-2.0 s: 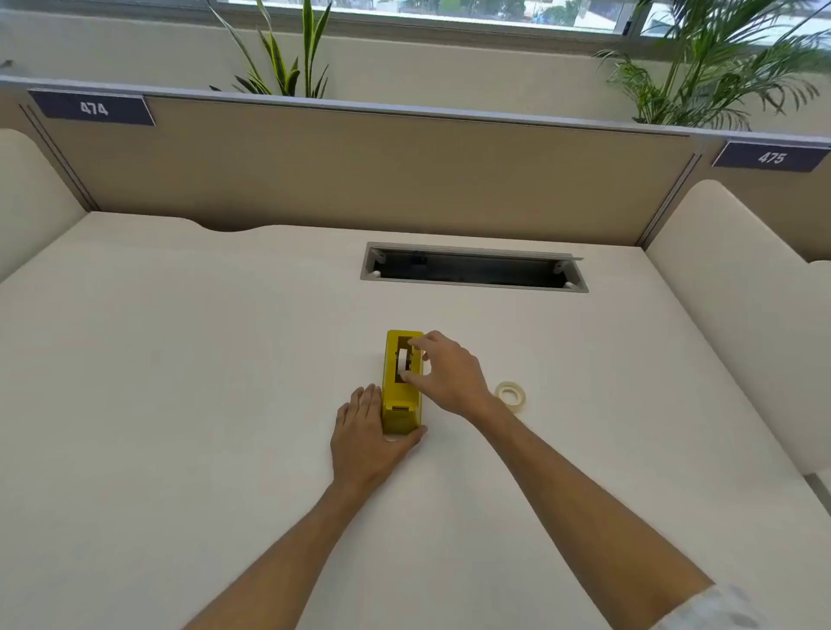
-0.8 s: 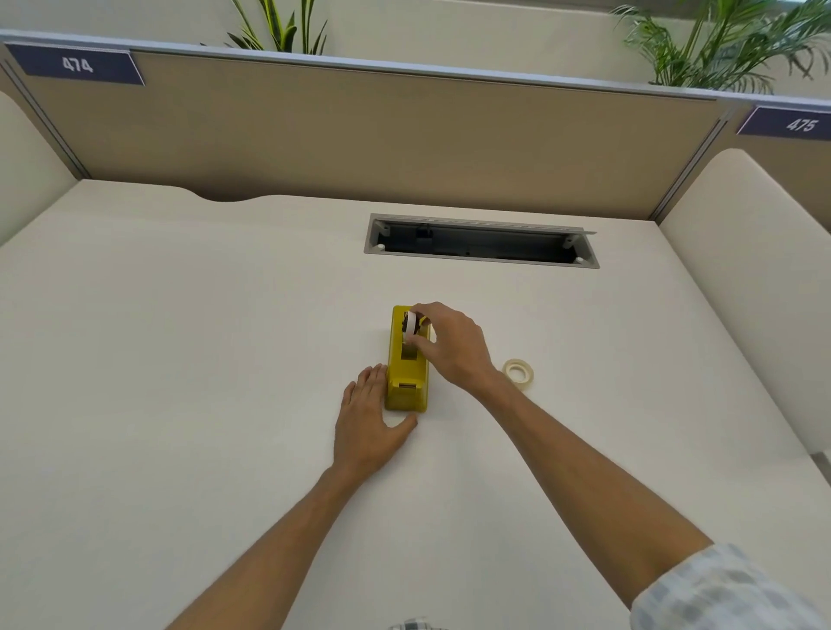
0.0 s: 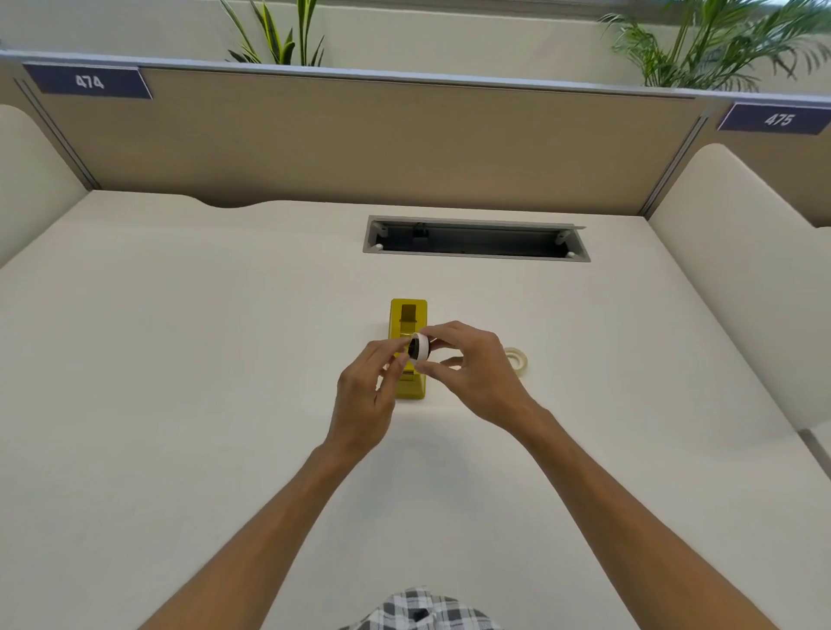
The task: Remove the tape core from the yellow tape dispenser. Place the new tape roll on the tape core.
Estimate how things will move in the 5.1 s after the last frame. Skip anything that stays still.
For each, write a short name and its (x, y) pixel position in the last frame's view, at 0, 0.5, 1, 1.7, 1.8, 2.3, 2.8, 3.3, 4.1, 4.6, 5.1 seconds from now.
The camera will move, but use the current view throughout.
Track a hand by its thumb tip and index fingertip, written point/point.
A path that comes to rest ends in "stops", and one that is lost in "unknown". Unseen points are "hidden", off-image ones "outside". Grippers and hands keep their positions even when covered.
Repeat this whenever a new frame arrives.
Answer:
black tape core: (414, 348) (418, 349) (415, 352) (413, 350) (414, 351) (419, 353) (428, 355) (428, 358) (430, 355) stops
white empty tape roll: (422, 348) (426, 350) (458, 362) (466, 390) stops
cream tape roll: (514, 361) (514, 361) (514, 361) (514, 361) (514, 361) (514, 361) (511, 362) (509, 362) (493, 344) (458, 347) (446, 355)
left hand: (399, 355)/(408, 342) (403, 351)/(413, 344) (399, 350)/(410, 344) (396, 349)/(405, 342) (397, 349)/(407, 342) (404, 351)/(410, 335) (419, 362)/(422, 341) (421, 369)/(426, 347) (422, 365)/(427, 344) (426, 362)/(429, 338) (431, 366)/(431, 340)
right hand: (418, 365)/(418, 336) (420, 368)/(423, 335) (446, 374)/(453, 347) (447, 378)/(456, 356) (443, 357)/(443, 347) (431, 351)/(426, 343) (444, 354)/(448, 343) (499, 370)/(512, 342) (490, 352)/(495, 329) (458, 362)/(458, 324) (448, 359)/(444, 335)

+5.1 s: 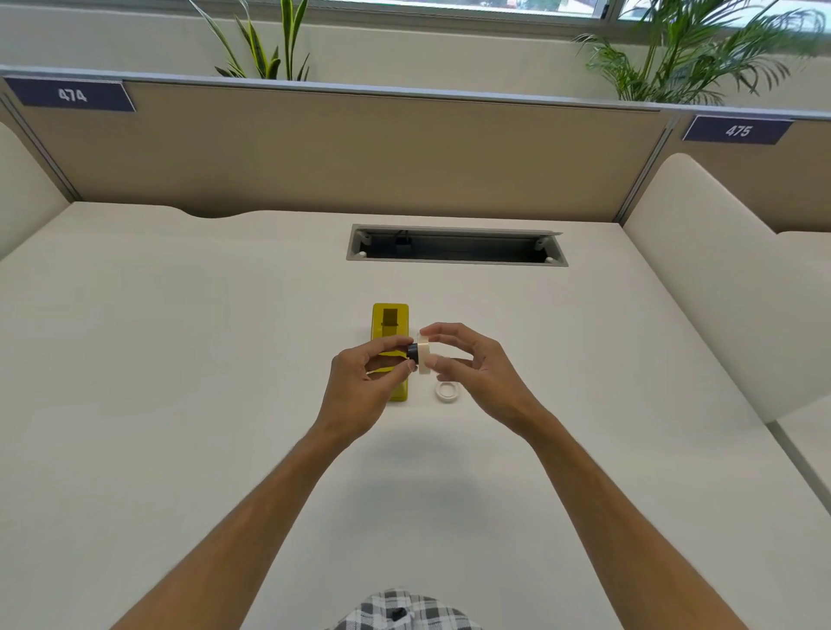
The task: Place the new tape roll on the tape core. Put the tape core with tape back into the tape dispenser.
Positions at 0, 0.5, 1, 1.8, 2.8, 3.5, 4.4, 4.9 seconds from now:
black tape core: (414, 353) (416, 351) (423, 348) (415, 350) (404, 337) (387, 320) hidden hidden
cream tape roll: (423, 353) (420, 352) (419, 346) (422, 351) (409, 333) (390, 318) stops
left hand: (409, 364)/(410, 339) (412, 365)/(412, 336) (413, 358)/(412, 334) (428, 373)/(416, 324) (377, 366)/(366, 328) (341, 387)/(322, 361) stops
right hand: (424, 356)/(420, 333) (422, 360)/(425, 337) (410, 352)/(424, 329) (411, 348)/(421, 353) (404, 334)/(410, 342) (389, 318)/(397, 325) (384, 320)/(395, 334) (385, 320)/(394, 320)

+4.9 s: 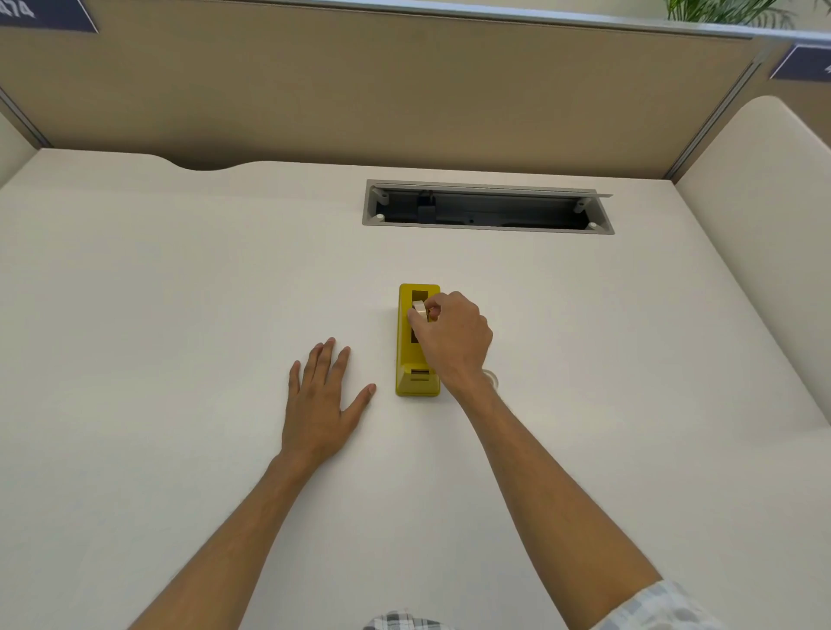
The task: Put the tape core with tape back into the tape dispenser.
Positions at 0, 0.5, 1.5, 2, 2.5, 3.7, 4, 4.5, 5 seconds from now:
left hand: (366, 385)/(343, 348) (367, 383)/(344, 349) (426, 324)/(415, 291) (426, 319)/(418, 290) (420, 323)/(418, 294) (427, 327)/(424, 299) (424, 331)/(422, 289) (425, 325)/(424, 297) (428, 325)/(424, 297)

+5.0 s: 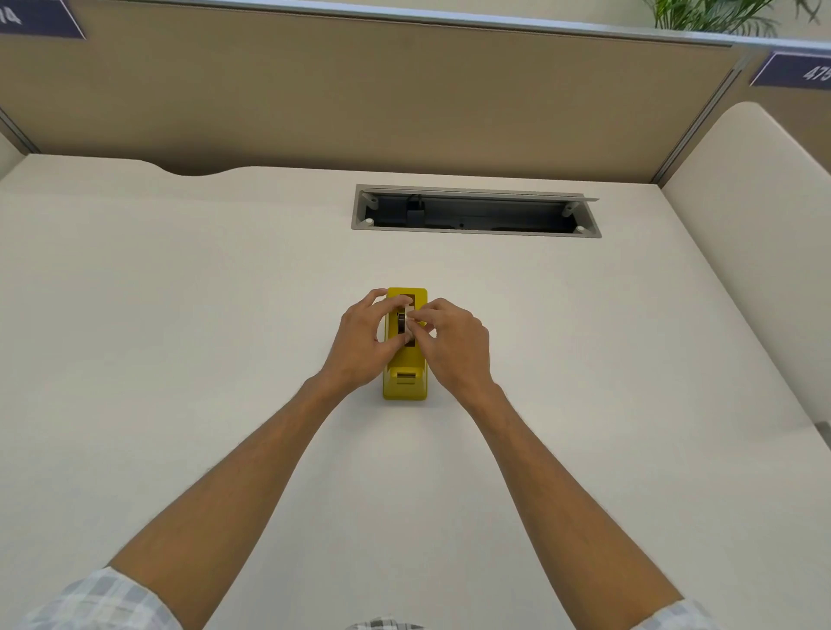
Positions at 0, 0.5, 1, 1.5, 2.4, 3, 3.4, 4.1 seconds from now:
left hand: (414, 329)/(411, 300) (412, 329)/(414, 305) (409, 328)/(411, 302) (400, 336)/(410, 307) (396, 334)/(401, 300) (397, 334)/(395, 298) (398, 331)/(393, 296) (405, 335)/(392, 303)
right hand: (412, 316)/(407, 313) (414, 316)/(412, 320) (416, 314)/(419, 314) (416, 328)/(420, 330) (414, 349)/(419, 350) (418, 366)/(421, 369) (419, 370)/(419, 373) (418, 378)/(420, 383)

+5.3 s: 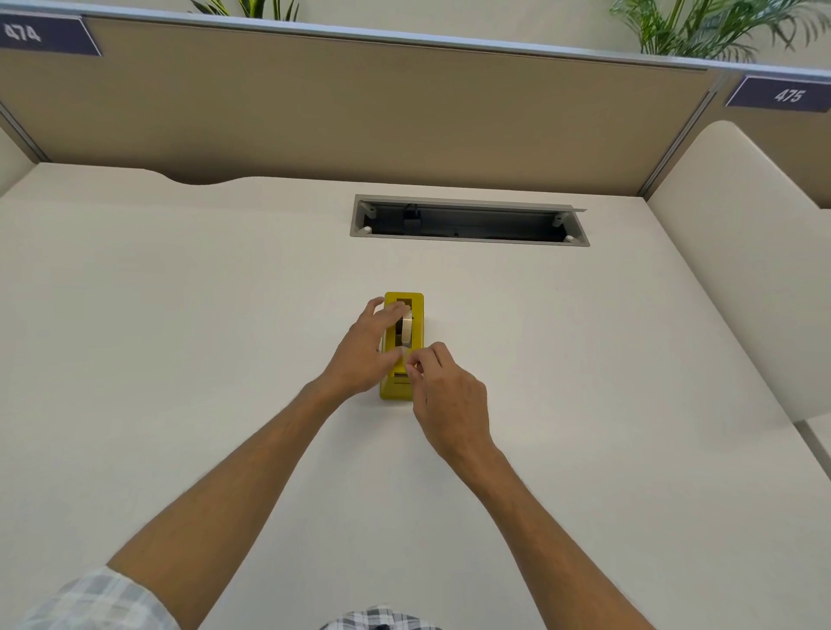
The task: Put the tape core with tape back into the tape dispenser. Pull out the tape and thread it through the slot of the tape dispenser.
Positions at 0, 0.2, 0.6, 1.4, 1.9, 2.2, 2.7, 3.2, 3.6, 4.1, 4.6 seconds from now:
left hand: (404, 344)/(407, 304) (408, 337)/(408, 306) (411, 337)/(414, 314) (410, 332)/(394, 293) (410, 333)/(392, 289) (409, 330)/(398, 294) (409, 325)/(406, 307) (407, 329)/(403, 305) (409, 331)/(394, 293) (409, 333)/(398, 297) (404, 333)/(403, 305)
right hand: (413, 363)/(416, 364) (416, 347)/(420, 348) (422, 309)/(426, 307) (412, 293)/(415, 286) (411, 297)/(413, 293) (411, 294)/(414, 290) (410, 295)/(411, 284) (407, 294)/(411, 291) (409, 295)/(411, 287) (409, 298)/(414, 298) (408, 296)/(412, 301)

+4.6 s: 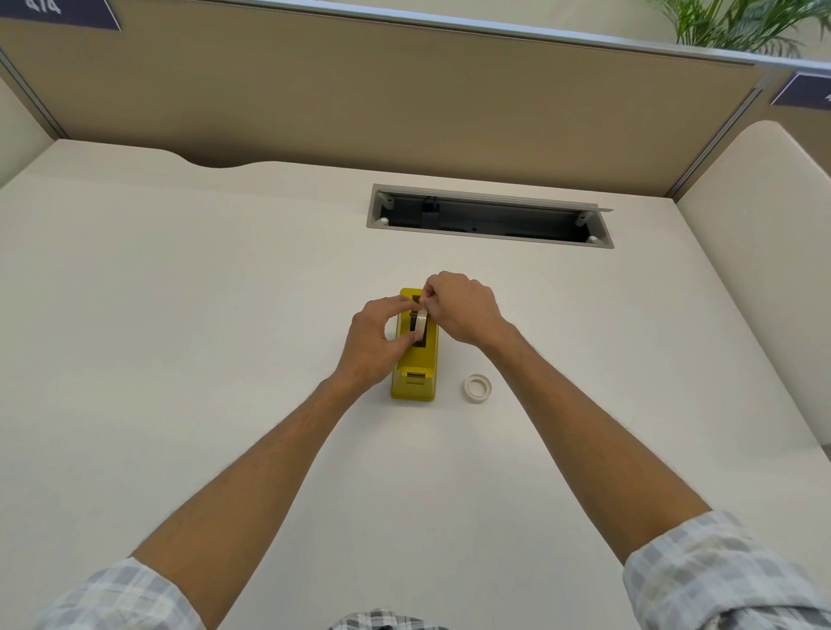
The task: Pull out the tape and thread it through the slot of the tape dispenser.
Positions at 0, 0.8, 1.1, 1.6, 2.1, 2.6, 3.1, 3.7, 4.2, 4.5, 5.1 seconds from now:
black tape core: (414, 321) (414, 321) (414, 321) (414, 321) (414, 321) (414, 321) (416, 314) (425, 320) (422, 335) (415, 346) (426, 314)
cream tape roll: (421, 322) (420, 325) (420, 325) (422, 325) (421, 323) (422, 321) (421, 315) (420, 318) (420, 329) (415, 340) (428, 311)
left hand: (419, 332)/(419, 303) (416, 331)/(419, 310) (417, 322)/(416, 307) (420, 324)/(420, 305) (422, 325)/(419, 302) (420, 326)/(419, 299) (407, 333)/(406, 300) (424, 334)/(423, 311) (422, 345)/(427, 319) (412, 352)/(417, 317) (404, 343)/(400, 302)
right hand: (425, 294)/(428, 299) (424, 299)/(423, 303) (425, 302)/(423, 307) (423, 310)/(422, 311) (424, 323)/(419, 321) (416, 333)/(422, 306) (418, 326)/(424, 298) (409, 332)/(427, 309) (425, 342)/(424, 310) (423, 348)/(416, 329) (424, 313)/(432, 320)

